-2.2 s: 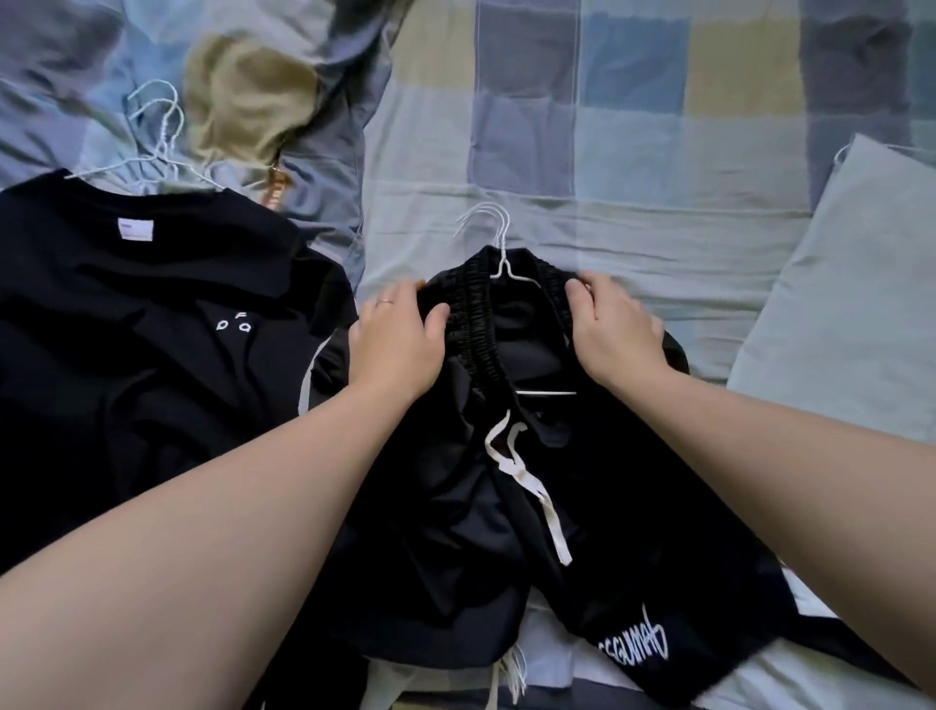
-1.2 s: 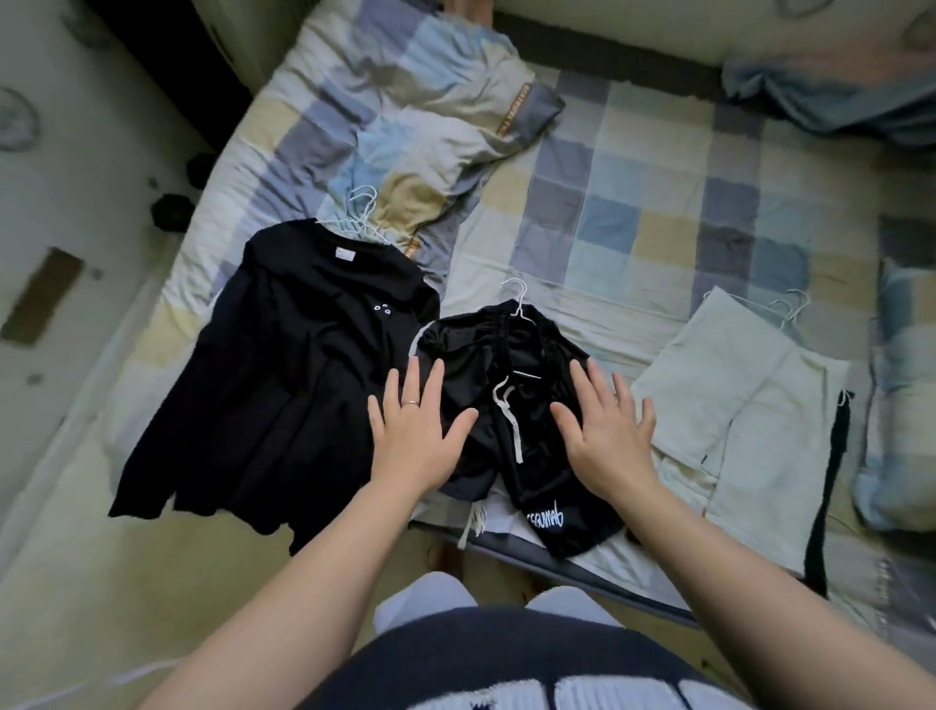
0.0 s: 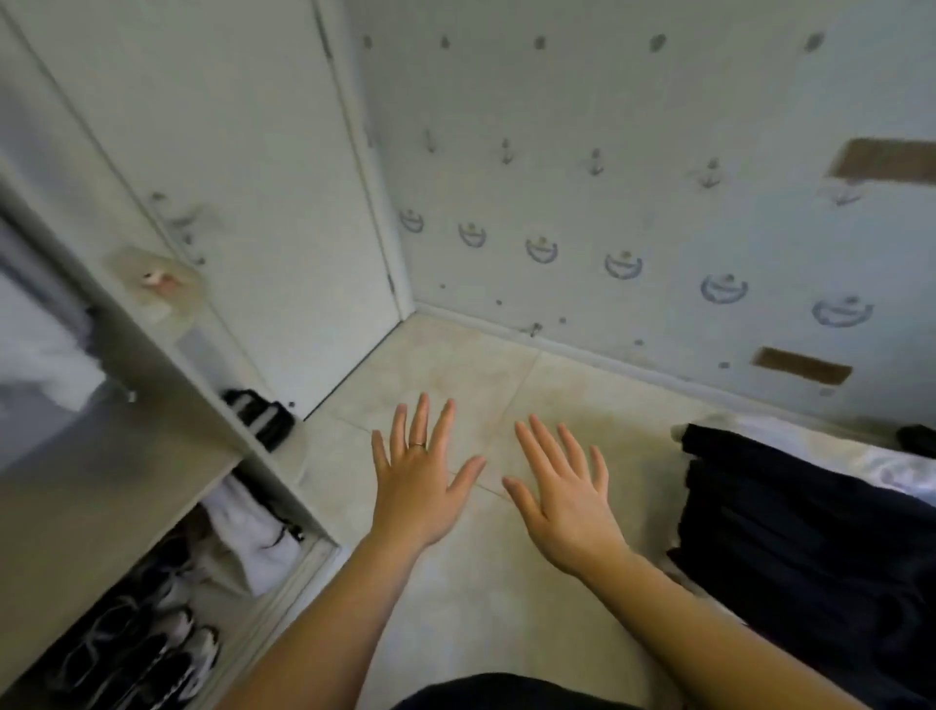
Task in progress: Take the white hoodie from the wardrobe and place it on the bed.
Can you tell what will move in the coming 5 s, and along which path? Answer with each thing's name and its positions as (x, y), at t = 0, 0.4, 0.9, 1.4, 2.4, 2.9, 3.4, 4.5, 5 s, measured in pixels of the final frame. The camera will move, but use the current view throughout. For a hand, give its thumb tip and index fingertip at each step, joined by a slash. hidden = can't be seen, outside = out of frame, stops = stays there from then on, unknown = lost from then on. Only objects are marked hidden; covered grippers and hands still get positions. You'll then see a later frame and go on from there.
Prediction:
white sweatshirt with red label on hanger: hidden outside outside outside outside outside outside outside (540, 260)
left hand: (482, 451)/(448, 395) (67, 365)/outside outside outside outside outside outside unknown
right hand: (510, 473)/(521, 417) (98, 378)/(98, 305) outside unknown

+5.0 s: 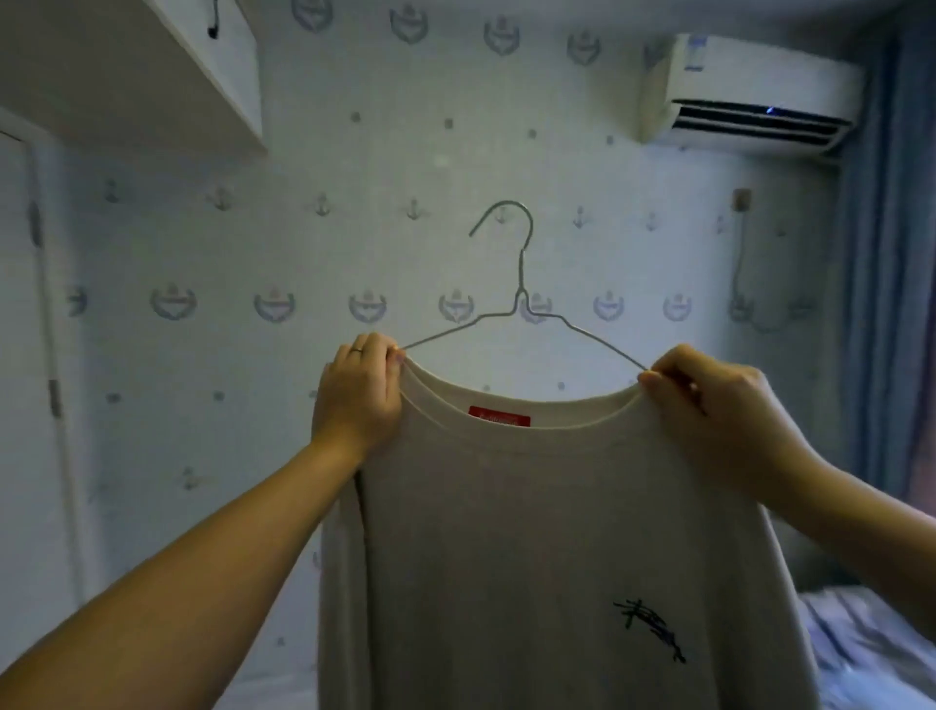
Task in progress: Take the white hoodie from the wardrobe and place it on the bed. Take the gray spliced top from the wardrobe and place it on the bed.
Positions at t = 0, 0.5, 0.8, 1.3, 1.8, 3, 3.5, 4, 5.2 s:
white sweatshirt with red label on hanger: (541, 578) (588, 669) (601, 647) (684, 669) outside outside stops
left hand: (396, 350)/(390, 363) (531, 467)/(524, 474) (573, 484)/(567, 489) (672, 524)/(666, 529) (730, 573)/(724, 577) (762, 680)/(759, 663) (730, 653)/(715, 630) (626, 622)/(604, 598) outside/(345, 692)
right hand: (646, 378)/(655, 388) (676, 534)/(681, 542) (691, 572)/(697, 584) (790, 626)/(784, 628) (863, 689)/(853, 682) outside (784, 680)/(792, 661) (648, 627)/(654, 611) outside/(430, 696)

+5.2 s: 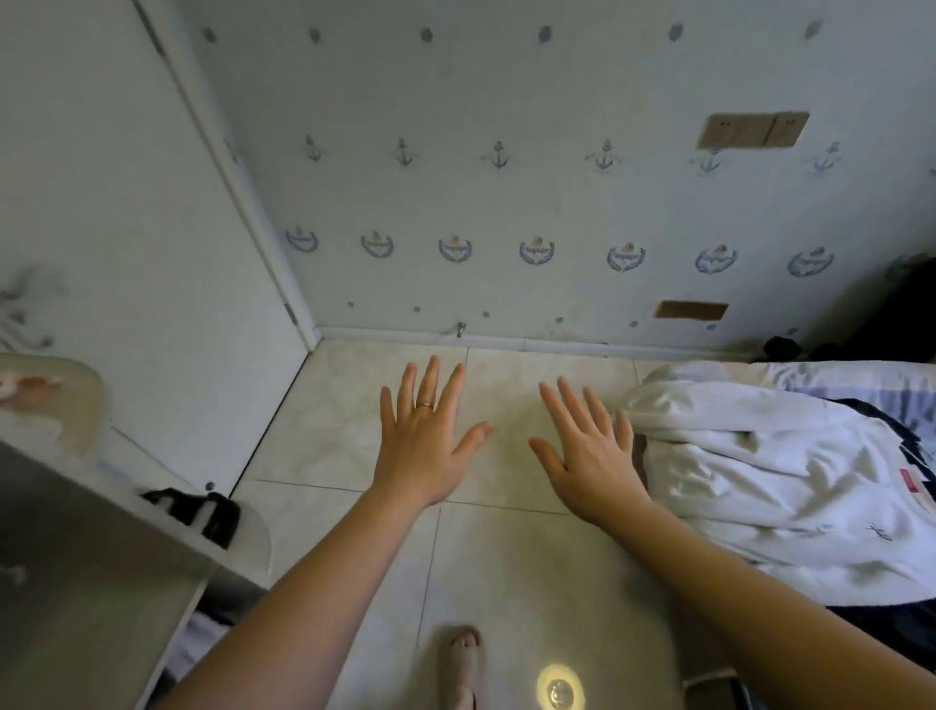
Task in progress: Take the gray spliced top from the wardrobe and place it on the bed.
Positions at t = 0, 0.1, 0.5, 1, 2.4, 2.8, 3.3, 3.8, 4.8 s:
left hand: (486, 416)/(457, 359) (455, 400)/(423, 335) outside unknown
right hand: (532, 435)/(546, 380) (504, 418)/(519, 356) (34, 180)/outside unknown

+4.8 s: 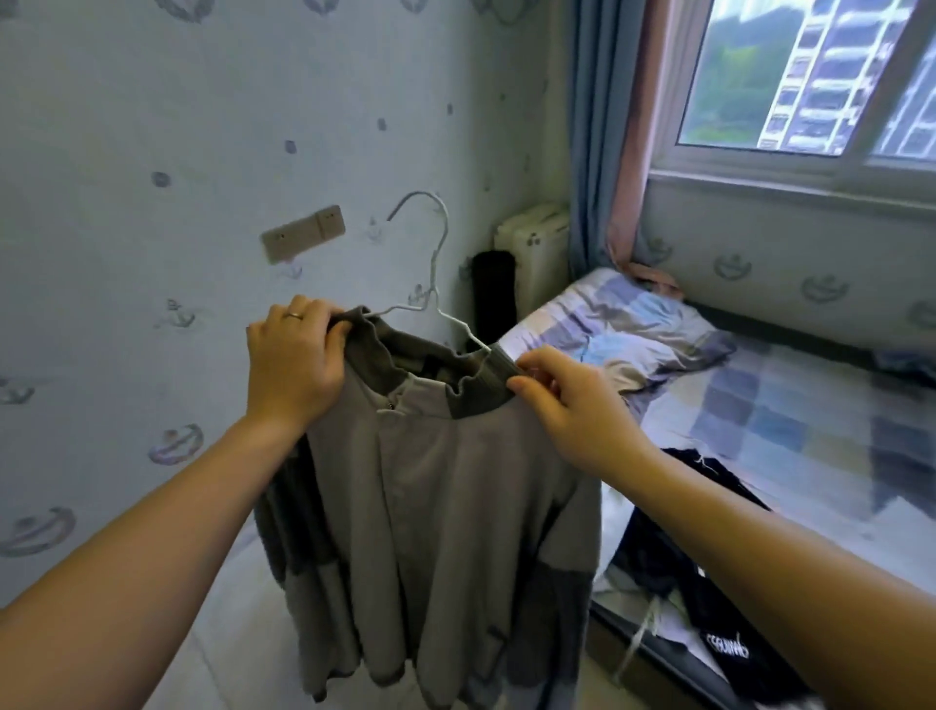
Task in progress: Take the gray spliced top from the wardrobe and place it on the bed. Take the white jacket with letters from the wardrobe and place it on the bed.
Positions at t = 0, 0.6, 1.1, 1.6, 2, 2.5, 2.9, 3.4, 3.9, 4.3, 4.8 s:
gray spliced top on hanger: (439, 527) (529, 407) (555, 424) (546, 474) (554, 473) (562, 468) stops
left hand: (342, 323)/(337, 323) (495, 275)/(491, 280) (546, 317)/(543, 322) (555, 367)/(553, 370) (567, 377)/(565, 368) (571, 374)/(564, 361) (567, 369)/(551, 354) (486, 403)/(460, 383) (396, 561)/(355, 532) (389, 688)/(329, 655) outside
right hand: (514, 378)/(513, 371) (598, 320)/(595, 316) (632, 350)/(631, 350) (619, 392)/(621, 396) (617, 401)/(623, 401) (615, 385)/(625, 377) (608, 378)/(613, 364) (519, 411)/(518, 387) (441, 549)/(440, 503) (443, 655)/(432, 584) outside

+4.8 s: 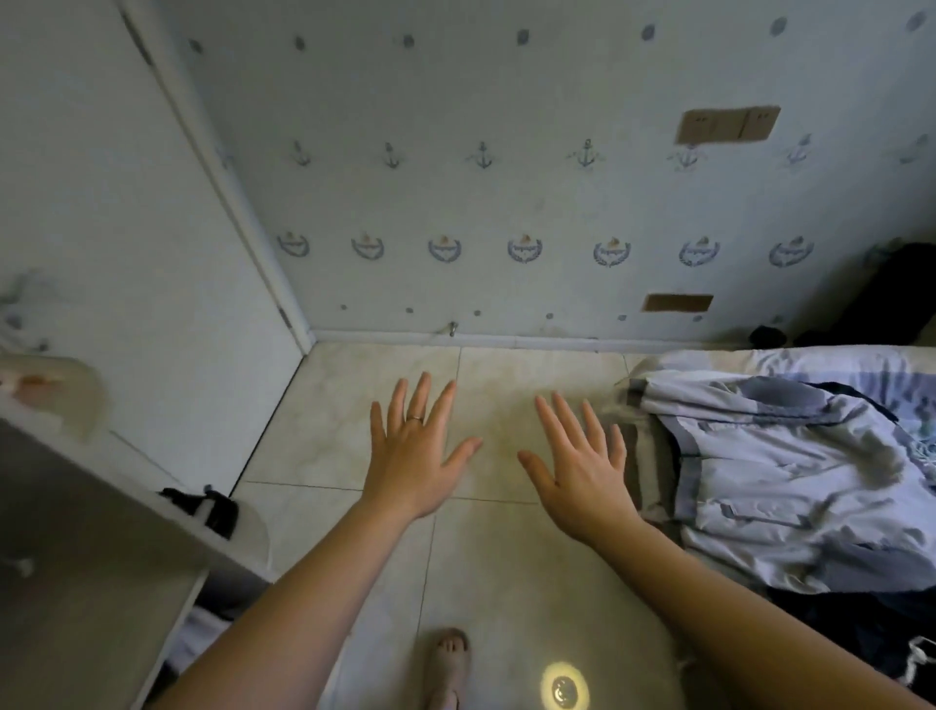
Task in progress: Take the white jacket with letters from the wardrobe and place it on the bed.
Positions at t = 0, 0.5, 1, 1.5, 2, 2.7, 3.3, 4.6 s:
left hand: (477, 431)/(450, 375) outside unknown
right hand: (522, 449)/(540, 392) outside unknown

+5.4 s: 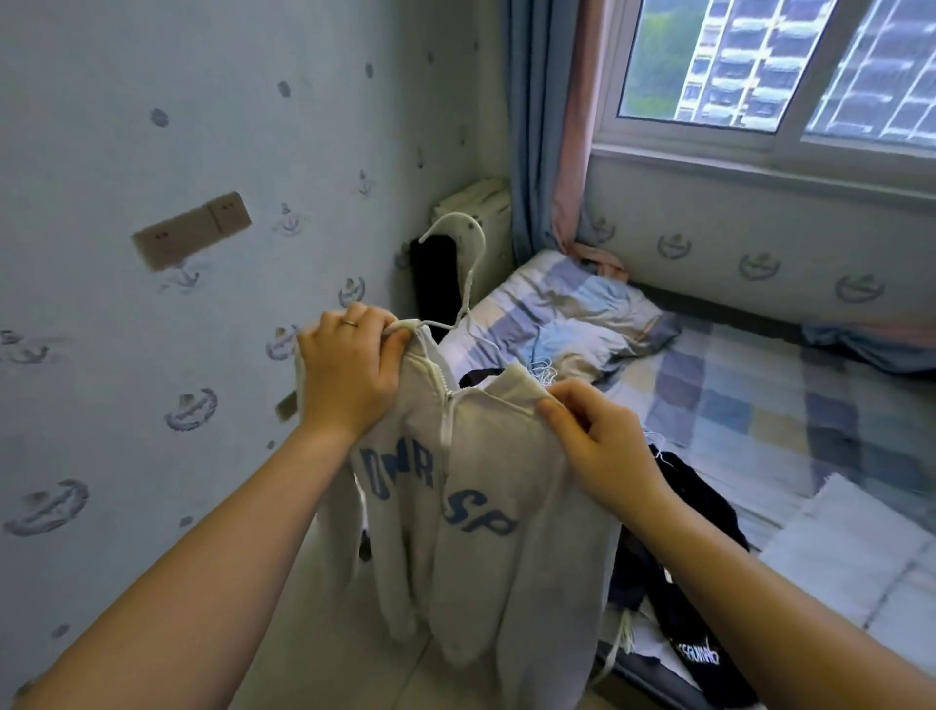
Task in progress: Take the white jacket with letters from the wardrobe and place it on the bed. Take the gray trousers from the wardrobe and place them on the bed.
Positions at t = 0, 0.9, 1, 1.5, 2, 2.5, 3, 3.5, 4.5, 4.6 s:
white jacket with blue letters on hanger: (461, 520) (543, 428) (541, 439) (533, 461) (524, 476) stops
left hand: (401, 326)/(390, 338) (541, 321)/(532, 330) (539, 336)/(533, 342) (535, 358)/(533, 359) (535, 380)/(529, 367) (532, 372)/(516, 354) (489, 411)/(448, 395) (411, 623)/(347, 582) unknown
right hand: (541, 402)/(537, 414) (608, 352)/(606, 354) (604, 363)/(602, 364) (584, 382)/(588, 384) (570, 387)/(585, 379) (574, 376)/(584, 359) (518, 420)/(519, 385) (462, 601)/(460, 528) unknown

